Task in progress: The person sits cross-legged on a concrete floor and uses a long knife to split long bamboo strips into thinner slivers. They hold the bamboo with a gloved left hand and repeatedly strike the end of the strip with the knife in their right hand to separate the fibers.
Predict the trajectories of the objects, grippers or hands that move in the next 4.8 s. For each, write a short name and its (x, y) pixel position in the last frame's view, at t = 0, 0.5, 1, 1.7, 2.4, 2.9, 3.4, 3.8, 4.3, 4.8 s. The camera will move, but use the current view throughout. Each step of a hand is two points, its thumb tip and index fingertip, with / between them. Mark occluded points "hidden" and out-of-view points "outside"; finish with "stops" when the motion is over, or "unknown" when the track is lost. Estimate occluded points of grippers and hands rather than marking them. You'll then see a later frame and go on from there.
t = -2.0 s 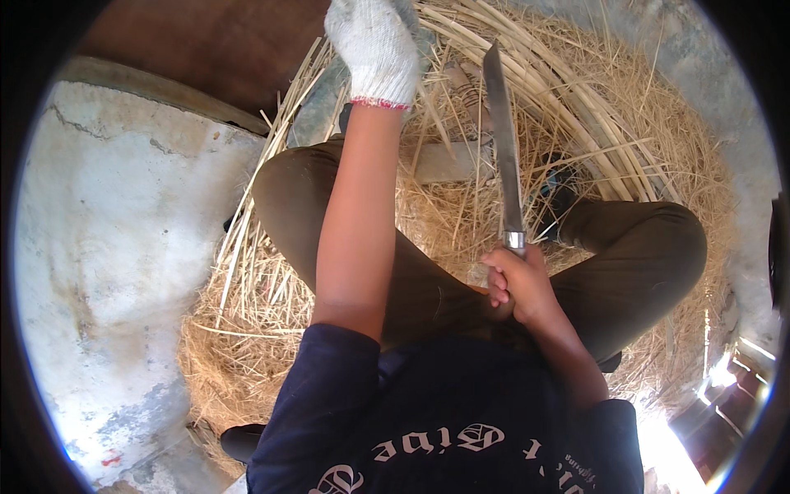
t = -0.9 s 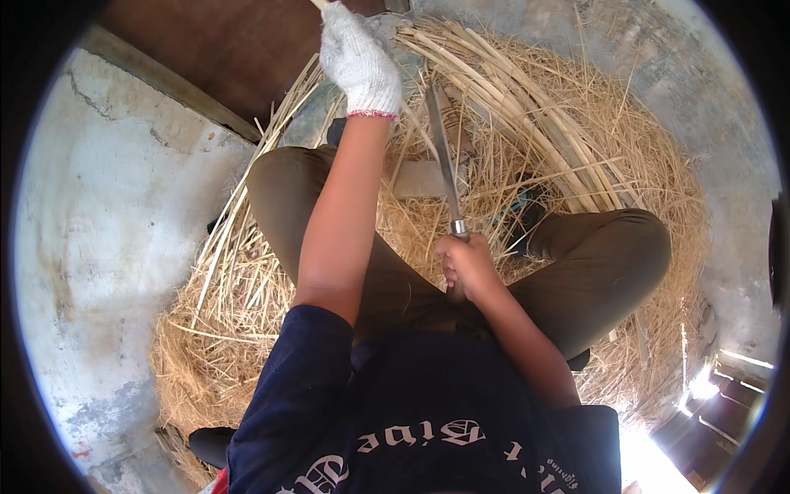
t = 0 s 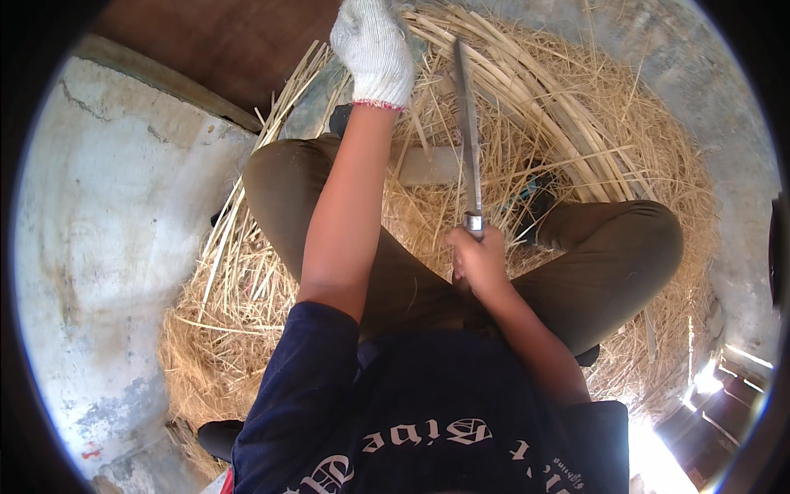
long knife with curved wooden handle: (472, 170) (472, 161) (455, 173) (450, 165) (434, 173) (443, 165) (410, 166) (462, 178) (463, 168) (461, 162)
long thin bamboo strip: (412, 114) (411, 113) (406, 112) (395, 111) (389, 101) (326, 52) (258, 104) (233, 105) (401, 102) (396, 97)
left hand: outside outside outside (302, 1)/(323, 9) outside/(324, 7) (155, 32)/(230, 28) (34, 238)/(73, 231) unknown
right hand: (448, 234)/(454, 247) (446, 238)/(454, 246) (444, 235)/(451, 248) (443, 233)/(449, 245) (447, 233)/(454, 245) (454, 218)/(460, 223) (447, 220)/(456, 216) (451, 229)/(455, 235) (449, 226)/(456, 232) (446, 230)/(452, 241)

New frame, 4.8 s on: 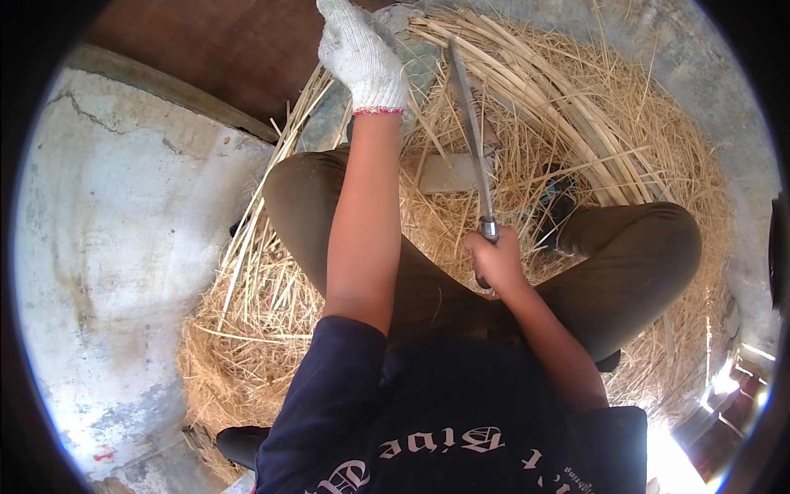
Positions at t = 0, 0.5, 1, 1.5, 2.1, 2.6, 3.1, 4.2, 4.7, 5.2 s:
long knife with curved wooden handle: (479, 170) (451, 176) (451, 179) (462, 175) (449, 182) (454, 180) (459, 181) (462, 178) (473, 177) (450, 163)
long thin bamboo strip: (413, 109) (410, 112) (404, 113) (402, 111) (378, 84) (380, 77) (385, 88) (379, 85) (387, 95) (280, 85)
left hand: (325, 2)/(354, 22) (315, 3)/(347, 24) (310, 7)/(339, 21) (306, 11)/(338, 30) (314, 8)/(344, 31) (333, 6)/(349, 7) (333, 8)/(348, 10) (327, 11)/(349, 16) (306, 18)/(340, 35) (166, 98)/(233, 94)
right hand: (467, 240)/(473, 251) (463, 245)/(472, 256) (460, 247)/(468, 259) (460, 243)/(468, 250) (460, 243)/(468, 256) (460, 242)/(470, 257) (467, 237)/(475, 250) (480, 231)/(485, 240) (485, 231)/(489, 239) (477, 218)/(485, 220)

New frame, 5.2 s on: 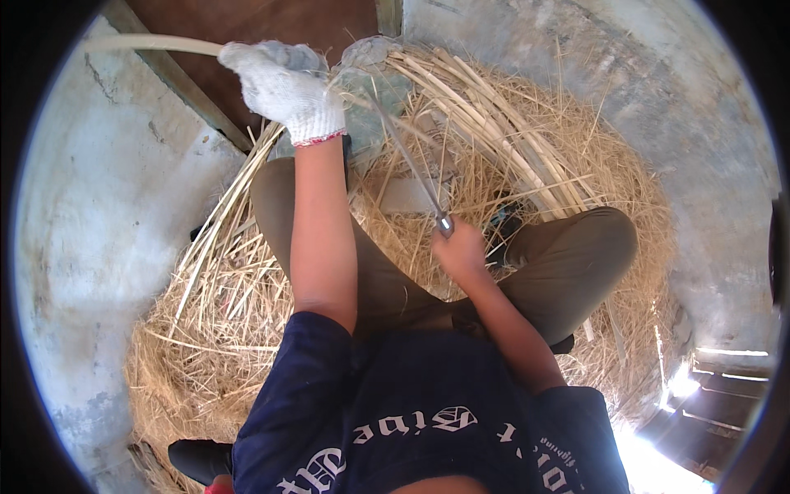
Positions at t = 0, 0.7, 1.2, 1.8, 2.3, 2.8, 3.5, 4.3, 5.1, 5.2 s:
long knife with curved wooden handle: (420, 179) (463, 183) (488, 153) (552, 170) (575, 196) (556, 189) (500, 136) (534, 129) (465, 145) (456, 161)
long thin bamboo strip: (315, 78) (271, 123) (279, 115) (537, 86) (563, 155) (535, 176) (447, 134) (330, 286) (365, 65) (367, 54)
left hand: (215, 56)/(272, 74) (82, 171)/(129, 159) (159, 52)/(199, 65) (467, 68)/(439, 48) (516, 202)/(548, 161) (527, 229)/(529, 200) (460, 91)/(464, 59) (125, 211)/(203, 7) outside/(353, 10) outside
right hand: (440, 229)/(447, 232) (455, 228)/(458, 234) (460, 212)/(464, 213) (491, 198)/(498, 217) (546, 189)/(542, 200) (542, 183)/(538, 188) (509, 116)/(519, 129) (513, 137)/(514, 143) (450, 182)/(465, 195) (441, 200)/(456, 211)

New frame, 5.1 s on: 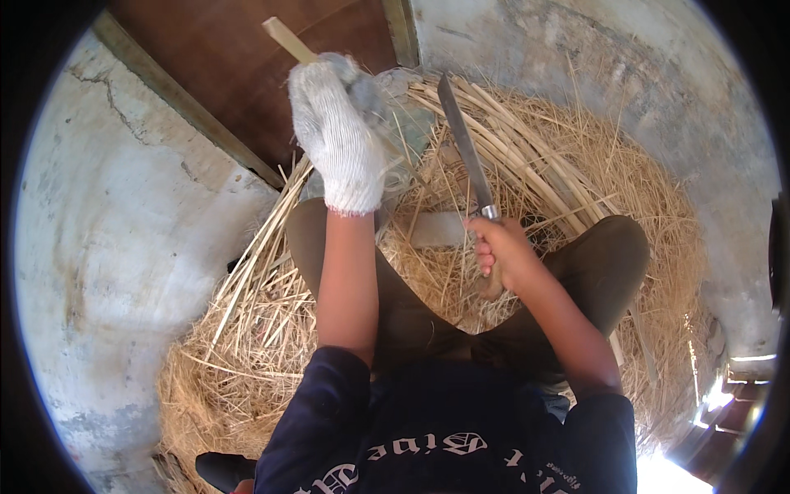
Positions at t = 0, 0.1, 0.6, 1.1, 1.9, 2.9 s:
long knife with curved wooden handle: (479, 183) (472, 199) (449, 230) (455, 228) (454, 217) (470, 210)
long thin bamboo strip: (364, 126) (367, 112) (385, 104) (406, 103) (412, 116) (401, 123)
left hand: (320, 61)/(344, 71) (326, 48)/(345, 57) (340, 16)/(359, 23) (380, 5)/(390, 7) (396, 15)/(401, 20) (357, 22)/(369, 22)
right hand: (466, 221)/(483, 233) (460, 238)/(475, 248) (446, 280)/(454, 295) (448, 276)/(454, 287) (454, 265)/(461, 276) (458, 258)/(463, 270)

